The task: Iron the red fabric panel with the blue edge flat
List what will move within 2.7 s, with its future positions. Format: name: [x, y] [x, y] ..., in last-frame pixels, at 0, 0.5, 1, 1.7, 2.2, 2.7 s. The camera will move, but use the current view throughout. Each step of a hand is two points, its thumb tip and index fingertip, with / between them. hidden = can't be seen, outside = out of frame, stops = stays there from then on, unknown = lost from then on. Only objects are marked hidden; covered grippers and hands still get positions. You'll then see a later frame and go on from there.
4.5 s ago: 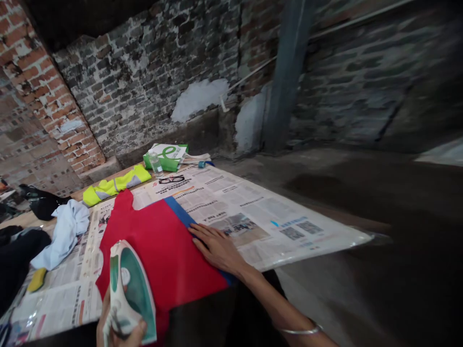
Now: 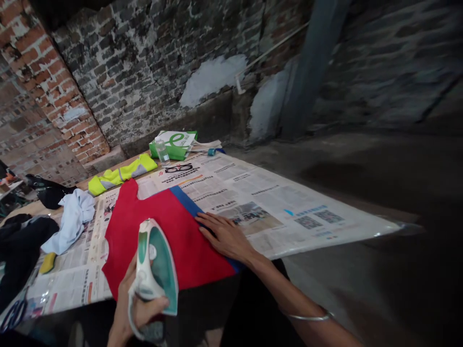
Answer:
white and green clothes iron: [155, 267] [171, 203] [167, 267] [117, 223] [142, 291] hidden
left hand: [161, 296]/[146, 261] [188, 212]/[170, 202] [173, 298]/[159, 263] [124, 230]/[115, 221] [153, 322]/[134, 289] unknown

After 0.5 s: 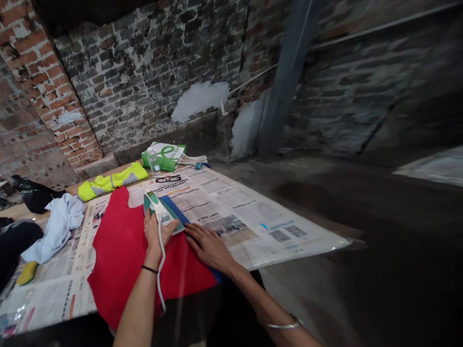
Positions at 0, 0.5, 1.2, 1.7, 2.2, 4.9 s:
white and green clothes iron: [161, 213] [154, 279] [106, 231] [127, 304] hidden [143, 298]
left hand: [176, 223]/[160, 212] [158, 311]/[146, 274] [113, 239]/[104, 230] [137, 338]/[120, 303] unknown

